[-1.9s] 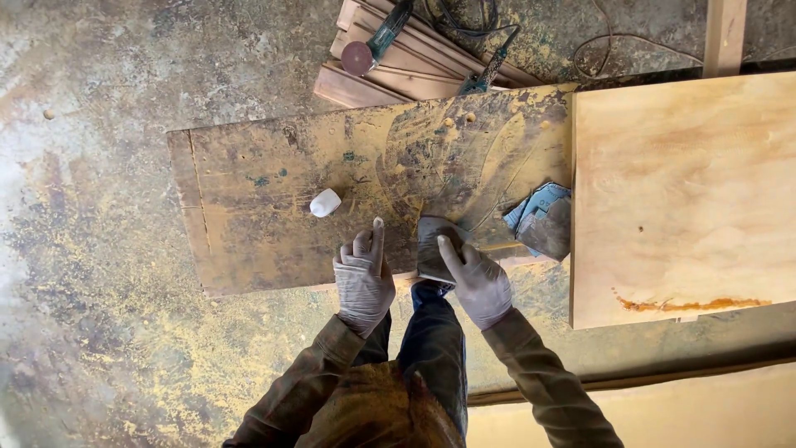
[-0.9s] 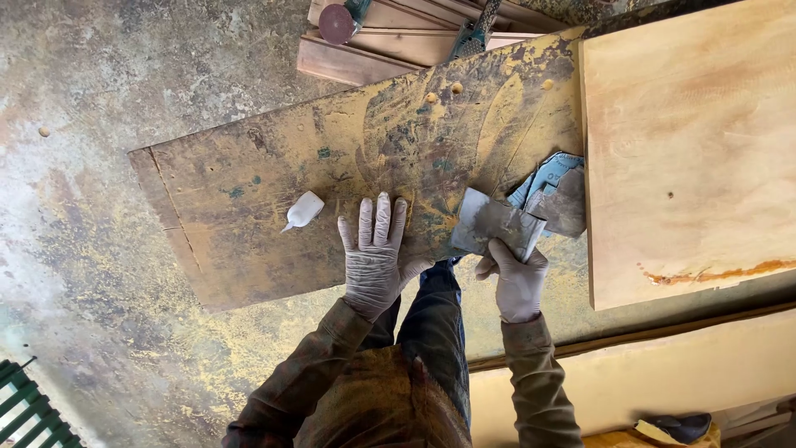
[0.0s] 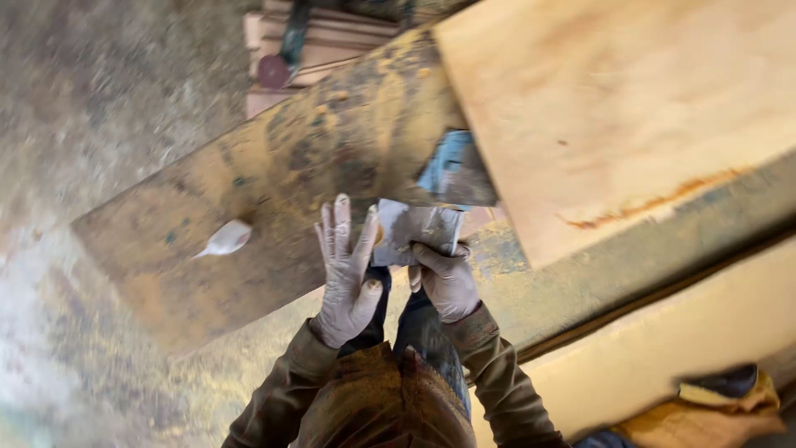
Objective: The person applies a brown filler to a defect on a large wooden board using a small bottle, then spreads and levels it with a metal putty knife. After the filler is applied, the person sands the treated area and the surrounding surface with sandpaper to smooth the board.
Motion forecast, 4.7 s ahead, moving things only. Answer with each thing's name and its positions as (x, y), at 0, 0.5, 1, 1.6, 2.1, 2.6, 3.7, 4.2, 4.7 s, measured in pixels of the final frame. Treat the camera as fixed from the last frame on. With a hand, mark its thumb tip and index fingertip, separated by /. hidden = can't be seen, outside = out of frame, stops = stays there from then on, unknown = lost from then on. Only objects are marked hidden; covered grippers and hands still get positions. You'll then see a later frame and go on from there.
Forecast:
metal putty knife: (418, 233) (659, 264) (654, 255) (667, 253) (683, 246) (706, 235) (690, 198) (394, 110) (366, 185)
left hand: (383, 282)/(372, 211) (607, 270)/(619, 212) (638, 281)/(642, 215) (642, 282)/(656, 221) (665, 272)/(680, 208) (685, 260)/(699, 196) (528, 192)/(522, 136) (341, 256)/(312, 223) (315, 266)/(279, 235)
right hand: (420, 247)/(412, 240) (645, 277)/(644, 272) (642, 267)/(639, 265) (653, 262)/(651, 258) (668, 257)/(667, 252) (690, 245)/(687, 243) (688, 217)/(683, 211) (413, 128)/(408, 92) (378, 193)/(374, 167)

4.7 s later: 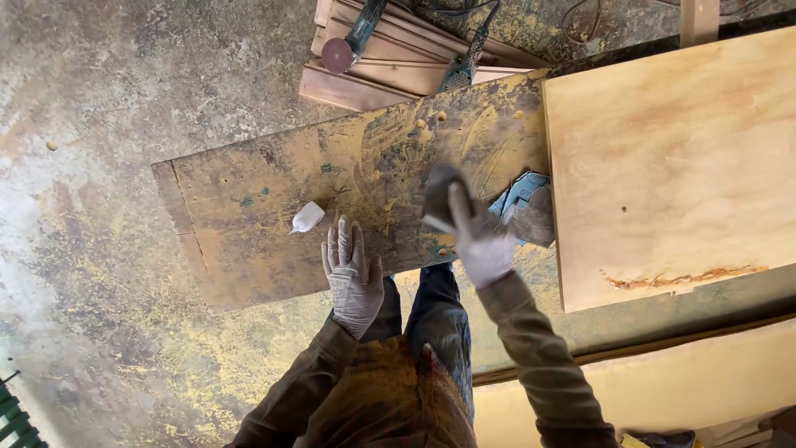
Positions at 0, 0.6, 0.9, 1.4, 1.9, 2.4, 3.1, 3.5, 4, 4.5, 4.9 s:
metal putty knife: (444, 198) (426, 221) (505, 236) (453, 222) (534, 278) (647, 331) (653, 323) (684, 322) (636, 289) (471, 122) (382, 157)
left hand: (374, 258)/(354, 223) (389, 252)/(364, 219) (418, 265)/(382, 209) (442, 267)/(421, 207) (527, 309)/(534, 246) (599, 347)/(623, 289) (614, 334)/(624, 273) (627, 342)/(642, 284) (568, 269)/(562, 219) (391, 243)/(359, 213) (376, 252)/(345, 223)
right hand: (451, 208)/(458, 186) (440, 230)/(435, 212) (503, 252)/(502, 248) (453, 236)/(449, 237) (530, 289)/(533, 278) (634, 341)/(635, 337) (640, 332)/(636, 329) (682, 336)/(679, 328) (629, 305)/(624, 302) (482, 149)/(475, 113) (406, 170)/(382, 151)

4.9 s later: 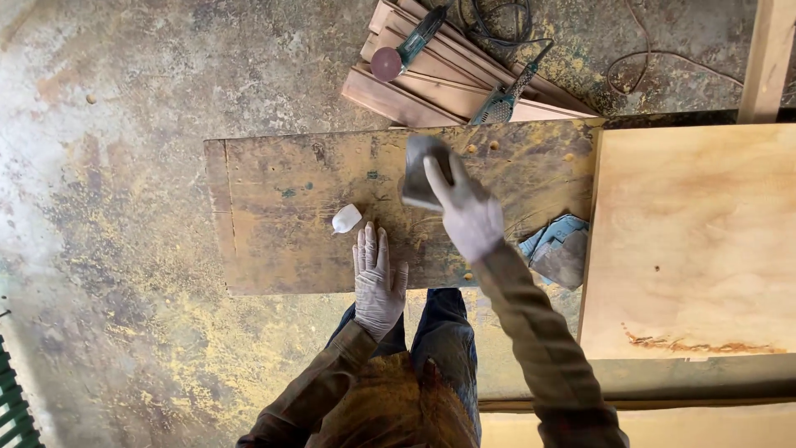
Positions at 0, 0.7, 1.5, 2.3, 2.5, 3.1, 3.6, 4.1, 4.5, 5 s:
metal putty knife: (427, 171) (561, 181) (519, 230) (445, 233) (473, 251) (689, 396) (685, 390) (695, 392) (677, 380) (725, 419)
left hand: (403, 261)/(378, 228) (429, 275)/(417, 239) (435, 263)/(398, 216) (444, 273)/(412, 218) (456, 291)/(441, 229) (639, 390)/(670, 339) (664, 411)/(689, 359) (656, 404)/(679, 348) (648, 387)/(668, 332) (645, 395)/(678, 343)
right hand: (447, 187)/(429, 165) (555, 220)/(574, 174) (519, 244)/(510, 251) (446, 247)/(441, 249) (473, 265)/(471, 257) (671, 402)/(674, 400) (668, 394)/(672, 392) (680, 397)/(681, 394) (668, 393)/(664, 386) (713, 427)/(709, 421)

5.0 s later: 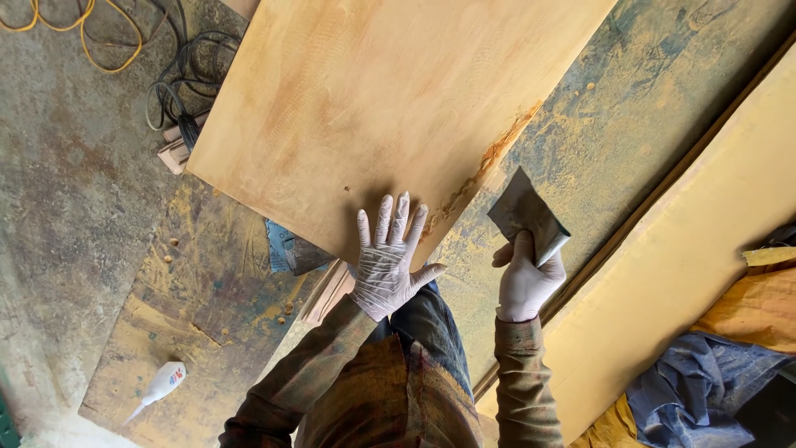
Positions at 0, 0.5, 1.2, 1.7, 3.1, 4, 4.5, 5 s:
metal putty knife: (527, 215) (512, 187) (512, 155) (516, 136) (493, 150) (487, 151) (431, 224) (410, 234)
left hand: (445, 269)/(421, 207) (456, 245)/(432, 183) (413, 241)/(382, 191) (415, 222)/(381, 174) (401, 206)/(371, 162) (374, 227)/(345, 184) (347, 257)/(321, 217) (326, 299)/(301, 264)
right hand: (526, 232)/(516, 231) (517, 203)/(510, 204) (523, 168)/(518, 171) (527, 148)/(524, 148) (519, 158)/(494, 134) (510, 155)/(500, 136) (460, 224)/(439, 213) (438, 240)/(415, 222)

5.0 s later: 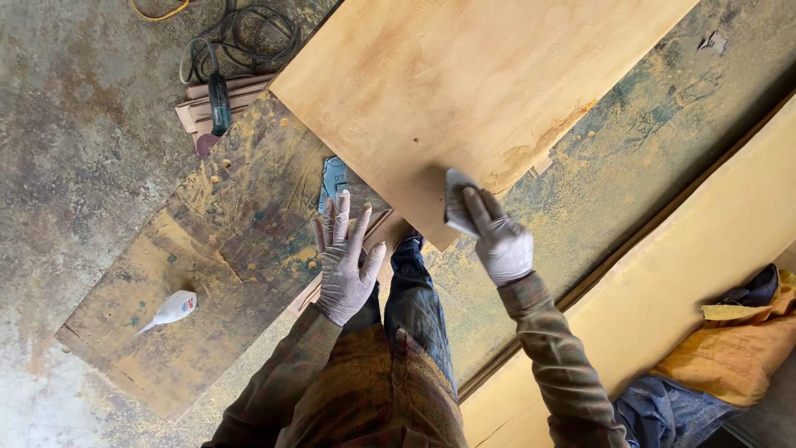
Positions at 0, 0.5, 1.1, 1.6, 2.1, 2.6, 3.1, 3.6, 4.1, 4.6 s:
metal putty knife: (464, 202) (461, 201) (496, 189) (470, 204) (475, 208) (469, 199) (494, 167) (577, 103) (618, 73) (609, 63)
left hand: (382, 244)/(365, 205) (374, 246)/(359, 207) (384, 241)/(360, 209) (462, 277)/(430, 269) (459, 287)/(428, 281) (460, 279)/(432, 271) (480, 253)/(452, 239) (485, 245)/(460, 231) (501, 235)/(478, 219) (518, 223)/(490, 207)
right hand: (488, 212)/(474, 189) (484, 212)/(471, 190) (519, 197)/(495, 178) (477, 190)/(459, 204) (494, 198)/(468, 202) (484, 197)/(473, 192) (506, 173)/(498, 166) (586, 112)/(582, 110) (622, 86)/(620, 86) (625, 56)/(616, 46)

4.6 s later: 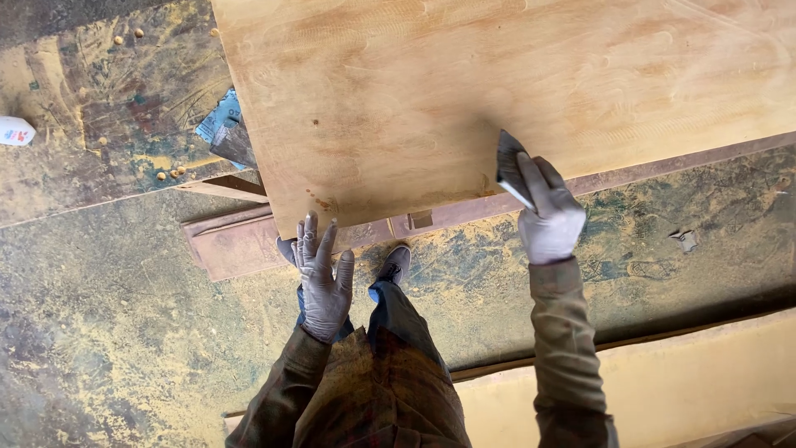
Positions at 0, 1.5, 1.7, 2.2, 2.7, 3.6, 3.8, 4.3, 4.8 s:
metal putty knife: (515, 169) (526, 183) (545, 166) (512, 166) (443, 174) (491, 197) (486, 174) (509, 140) (492, 203)
left hand: (351, 254)/(335, 224) (367, 258)/(343, 225) (404, 247)/(380, 216) (434, 249)/(407, 221) (427, 254)/(395, 229) (415, 242)/(369, 217) (415, 240)/(368, 214) (431, 238)/(385, 210) (433, 243)/(389, 216)
right hand: (531, 172)/(526, 158) (521, 200)/(522, 202) (542, 181)/(544, 182) (519, 178)/(516, 172) (462, 171)/(443, 164) (526, 190)/(484, 198) (510, 181)/(485, 175) (521, 153)/(507, 140) (514, 207)/(490, 199)

